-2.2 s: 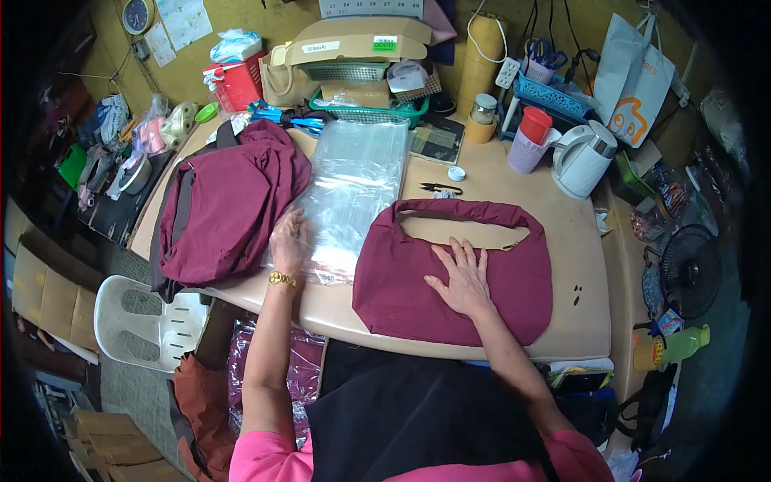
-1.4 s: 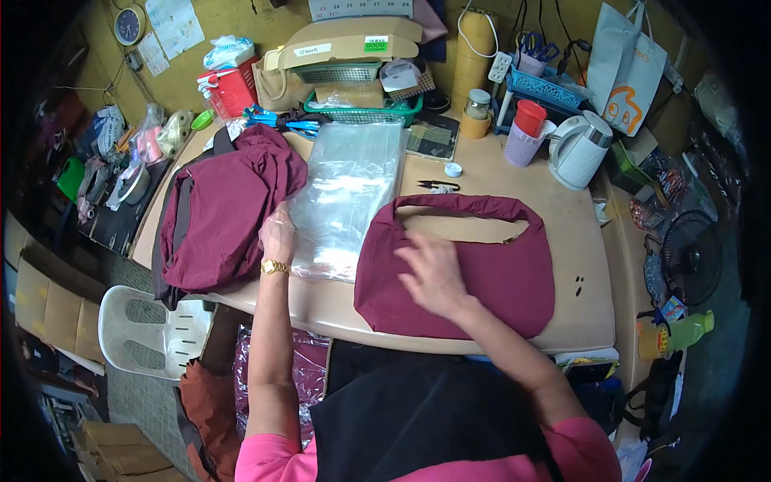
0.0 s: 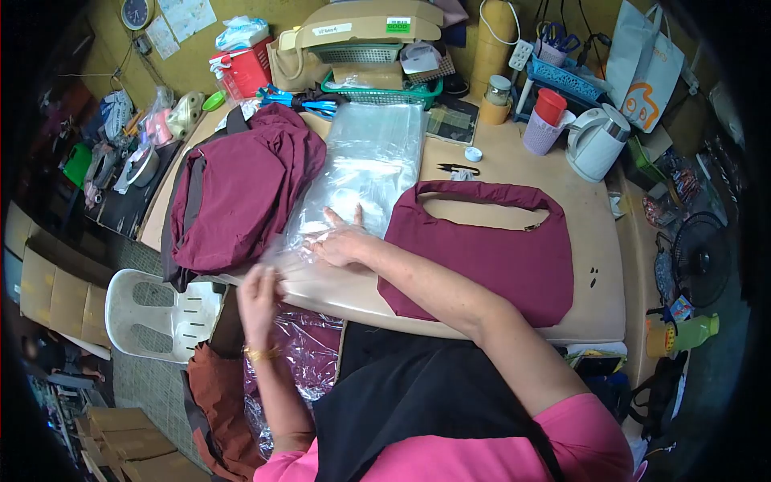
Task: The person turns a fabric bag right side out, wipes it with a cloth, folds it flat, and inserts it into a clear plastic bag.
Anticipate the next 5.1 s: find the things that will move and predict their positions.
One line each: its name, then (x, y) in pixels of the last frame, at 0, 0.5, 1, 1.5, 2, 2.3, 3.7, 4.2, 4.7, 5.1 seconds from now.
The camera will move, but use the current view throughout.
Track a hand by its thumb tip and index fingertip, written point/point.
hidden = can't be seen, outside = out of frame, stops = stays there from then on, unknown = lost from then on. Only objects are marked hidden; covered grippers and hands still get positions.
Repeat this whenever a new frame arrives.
clear plastic bag: (343, 211) (244, 356) (368, 307) (426, 302) (420, 310) (425, 309) (450, 298) (430, 287) (457, 279) (457, 281)
left hand: (265, 266)/(273, 274) (139, 371)/(128, 364) (474, 282)/(466, 246) (467, 266)/(451, 263) (473, 254)/(464, 254) (470, 257)/(455, 261) (410, 280)/(413, 280) (331, 203)/(346, 217) (377, 262)/(389, 262) (355, 239)/(371, 244)
right hand: (313, 247)/(307, 238) (294, 301)/(296, 285) (473, 250)/(468, 263) (500, 254)/(500, 252) (483, 265)/(491, 242) (480, 265)/(482, 257) (563, 233)/(562, 246) (518, 298)/(511, 292) (578, 241)/(559, 244) (573, 244)/(565, 252)

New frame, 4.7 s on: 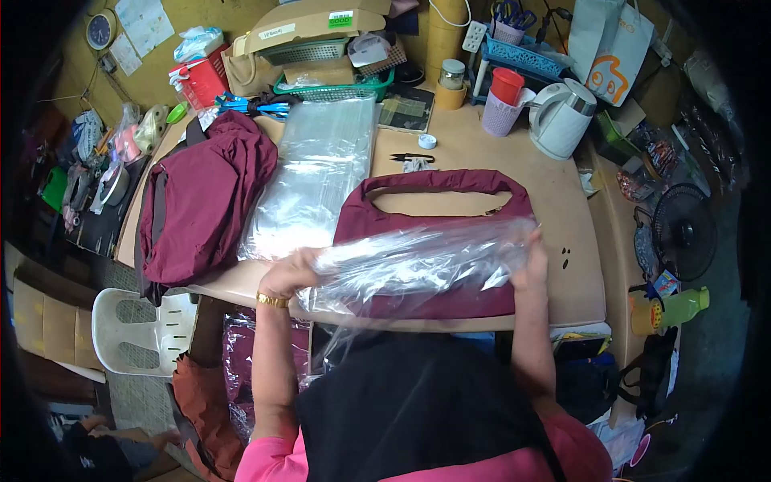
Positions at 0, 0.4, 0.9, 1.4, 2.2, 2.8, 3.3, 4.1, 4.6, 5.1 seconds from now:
maroon fabric shoulder bag: (436, 253) (436, 253) (436, 253) (436, 253) (451, 252) (449, 247) (462, 255) (465, 259) (435, 255) (455, 281)
clear plastic bag: (410, 271) (411, 273) (424, 257) (417, 272) (348, 197) (323, 178) (352, 185) (377, 198) (332, 221) (336, 224)
left hand: (321, 260)/(336, 259) (299, 239)/(316, 243) (332, 259)/(340, 250) (308, 266)/(319, 267) (420, 266)/(409, 221) (383, 241)/(358, 197) (449, 268)/(419, 212) (461, 297)/(443, 248) (296, 291)/(274, 262) (292, 273)/(302, 286)
right hand: (538, 222)/(517, 227) (534, 225)/(525, 234) (548, 222)/(532, 226) (550, 248)/(534, 277) (471, 264)/(475, 227) (447, 285)/(462, 241) (514, 330)/(514, 296) (491, 267)/(478, 259) (416, 235)/(403, 216) (450, 260)/(442, 252)

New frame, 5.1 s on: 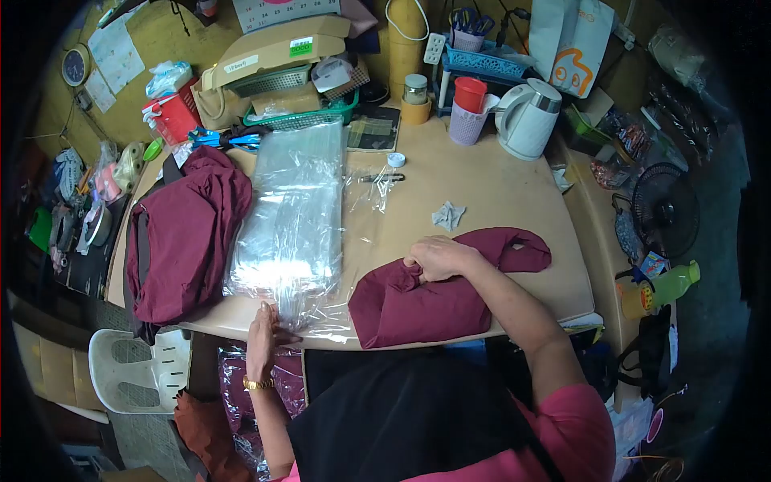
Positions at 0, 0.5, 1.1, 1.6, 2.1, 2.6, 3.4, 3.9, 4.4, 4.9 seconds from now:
maroon fabric shoulder bag: (436, 295) (431, 240) (501, 202) (415, 274) (435, 187) (407, 224) (415, 248) (441, 247) (451, 244) (462, 237)
clear plastic bag: (313, 253) (295, 242) (306, 211) (320, 168) (380, 171) (416, 220) (427, 261) (470, 278) (465, 250) (468, 244)
left hand: (276, 304)/(287, 316) (262, 323)/(261, 308) (268, 268)/(263, 232) (355, 241)/(393, 219) (356, 277)/(374, 266) (459, 310)/(505, 261) (553, 302)/(547, 297) (477, 353)/(496, 295) (513, 342)/(553, 305) (481, 387)/(521, 342)
right hand: (429, 275)/(420, 268) (421, 201)/(413, 195) (524, 184)/(528, 159) (398, 228)/(376, 196) (491, 160)/(505, 128) (420, 182)/(412, 175) (397, 237)/(388, 223) (452, 307)/(424, 289) (448, 224)/(455, 188) (453, 218)/(469, 191)

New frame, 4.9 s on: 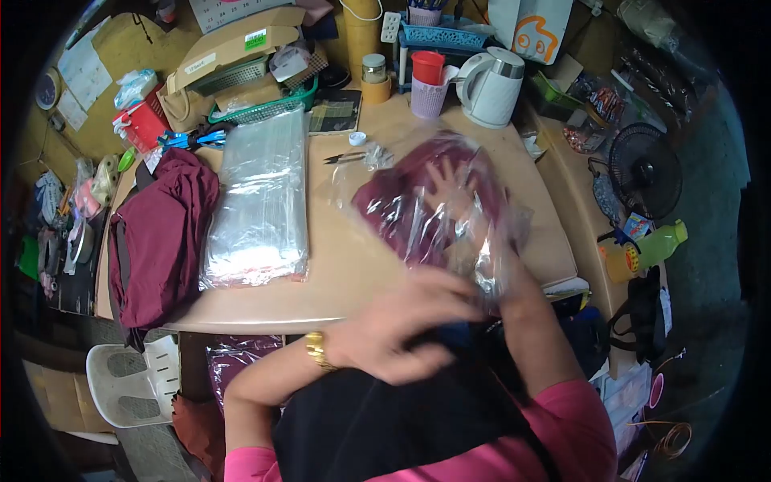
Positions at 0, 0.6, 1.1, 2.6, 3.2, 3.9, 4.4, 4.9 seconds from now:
maroon fabric shoulder bag: (428, 207) (450, 199) (433, 199) (402, 231) (405, 239) (287, 253) (286, 252) (294, 257)
clear plastic bag: (436, 214) (449, 210) (436, 212) (410, 235) (417, 243) (355, 236) (348, 236) (345, 246)
left hand: (444, 355)/(480, 302) (497, 316)/(500, 315) (378, 264)/(393, 246) (385, 288)/(377, 249) (358, 231)/(346, 235) (246, 277)/(252, 278) (253, 276)/(252, 287) (252, 281)/(249, 296)
right hand: (417, 190)/(432, 162) (398, 202)/(392, 174) (366, 232)/(352, 197) (357, 197)/(366, 165) (480, 278)/(460, 267) (520, 229)/(514, 229) (498, 211)/(494, 205) (400, 189)/(401, 169)

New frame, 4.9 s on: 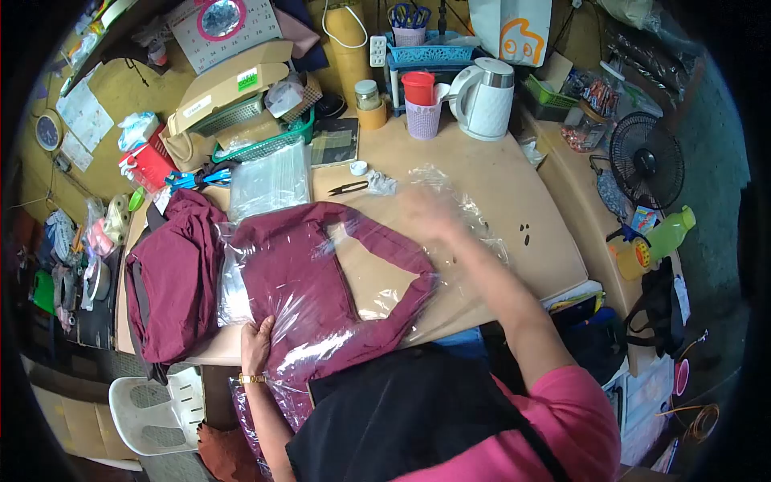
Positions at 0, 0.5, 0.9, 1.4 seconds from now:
maroon fabric shoulder bag: (307, 289) (311, 287) (316, 250) (286, 280)
clear plastic bag: (355, 275) (345, 276) (323, 203) (335, 263)
left hand: (269, 315)/(267, 329) (250, 307)/(257, 305) (315, 316)/(337, 302) (239, 315)/(209, 293)
right hand: (403, 216)/(403, 195) (440, 177)/(441, 181) outside (456, 198)/(458, 194)

